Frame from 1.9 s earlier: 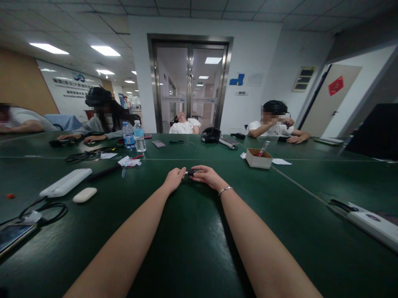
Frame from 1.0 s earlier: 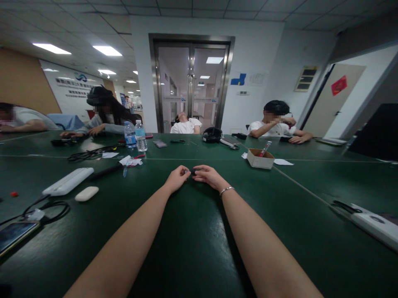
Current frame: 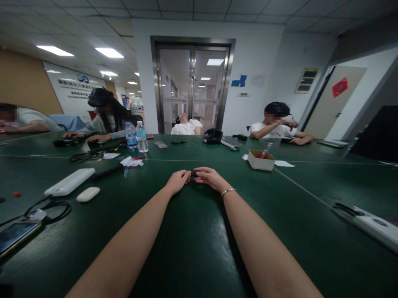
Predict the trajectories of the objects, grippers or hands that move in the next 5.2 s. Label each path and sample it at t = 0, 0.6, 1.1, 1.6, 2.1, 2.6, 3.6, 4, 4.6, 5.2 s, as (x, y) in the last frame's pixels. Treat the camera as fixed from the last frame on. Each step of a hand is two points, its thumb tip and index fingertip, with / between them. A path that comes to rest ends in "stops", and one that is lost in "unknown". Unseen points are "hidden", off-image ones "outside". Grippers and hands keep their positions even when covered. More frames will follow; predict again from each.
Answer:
left hand: (190, 172)/(190, 179) (190, 173)/(190, 172) stops

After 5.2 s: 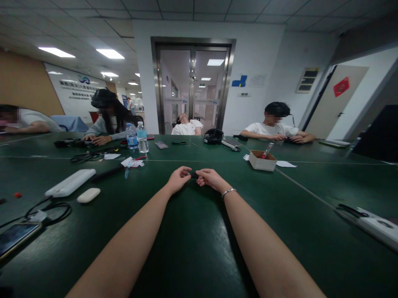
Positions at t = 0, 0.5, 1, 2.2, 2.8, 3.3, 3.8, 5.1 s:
right hand: (195, 173)/(196, 175) (196, 176)/(195, 170) (195, 175)/(195, 170) (195, 174)/(196, 169) (194, 177)/(195, 168) (195, 176)/(195, 170) (195, 175)/(193, 172) (195, 180)/(192, 174)

